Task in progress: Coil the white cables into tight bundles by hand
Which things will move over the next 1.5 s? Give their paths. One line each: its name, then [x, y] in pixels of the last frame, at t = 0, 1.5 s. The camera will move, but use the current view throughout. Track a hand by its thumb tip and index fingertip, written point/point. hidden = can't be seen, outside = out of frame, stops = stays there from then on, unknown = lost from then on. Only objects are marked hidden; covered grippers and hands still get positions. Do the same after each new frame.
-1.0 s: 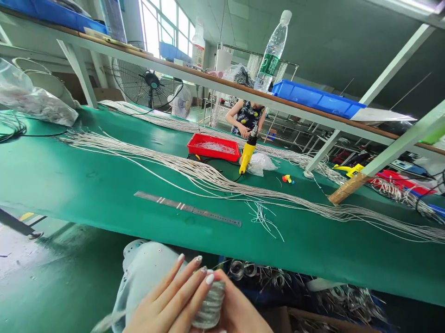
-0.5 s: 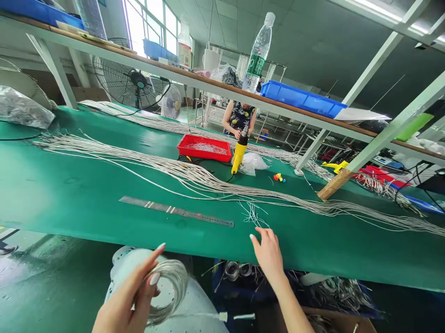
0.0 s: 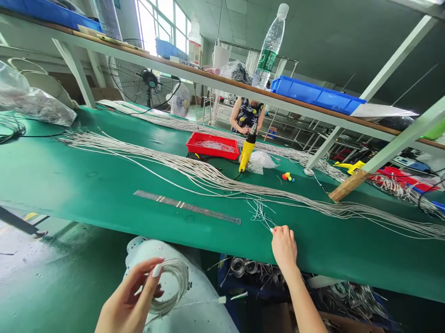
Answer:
coiled white cable: [168, 285] [161, 295]
short white twist tie: [268, 226] [187, 302]
left hand: [161, 270]/[159, 260] [159, 275]/[158, 274]
right hand: [275, 231]/[274, 233] [205, 305]/[204, 294]

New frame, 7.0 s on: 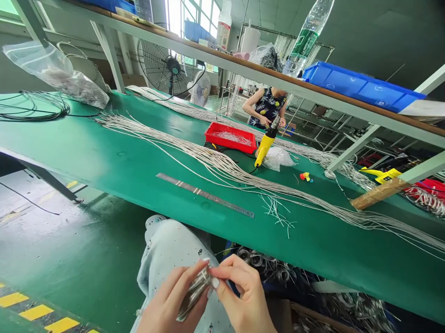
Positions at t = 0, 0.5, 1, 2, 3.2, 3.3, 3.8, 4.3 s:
coiled white cable: [195, 292] [196, 289] [196, 283] [200, 286] [202, 289] [200, 288] [201, 287] [197, 289]
short white twist tie: [209, 273] [209, 271] [209, 270] [212, 276] [217, 276] [215, 275] [220, 266] hidden
left hand: [204, 289]/[205, 266] [202, 287]/[208, 268] [202, 286]/[206, 266] [206, 292]/[211, 271] [212, 289]/[217, 271] [209, 285]/[215, 272] [204, 286]/[216, 272] [208, 287]/[219, 282]
right hand: [215, 281]/[204, 281] [214, 276]/[214, 281] [218, 280]/[208, 264] [220, 283]/[217, 283] [221, 271]/[222, 280] [222, 274]/[220, 276] [230, 281]/[221, 275] [217, 305]/[212, 314]

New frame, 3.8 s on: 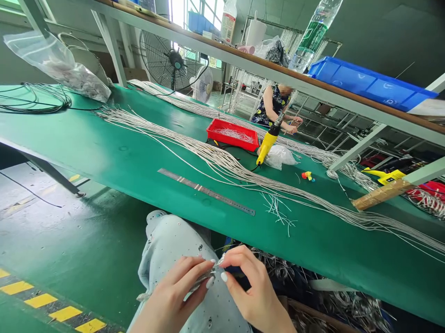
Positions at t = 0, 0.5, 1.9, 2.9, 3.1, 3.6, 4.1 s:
coiled white cable: [201, 281] [197, 284] [195, 268] [207, 282] [202, 271] [193, 267] [188, 261]
left hand: [204, 281]/[216, 267] [208, 282]/[218, 277] [206, 290]/[214, 271] [213, 292]/[215, 272] [203, 285]/[211, 269] [199, 292]/[210, 279] [199, 293]/[208, 276]
right hand: [230, 277]/[221, 271] [217, 299]/[211, 308] [218, 266]/[229, 267] [219, 281]/[223, 292] [216, 273]/[220, 293] [211, 294]/[215, 291] [213, 263]/[212, 289]

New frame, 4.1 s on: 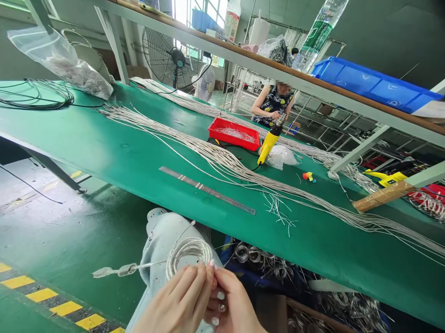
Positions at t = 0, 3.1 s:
coiled white cable: [189, 259] [203, 297]
left hand: [200, 291]/[209, 275] [213, 291]/[204, 266]
right hand: [214, 262]/[213, 287] [226, 288]/[231, 281]

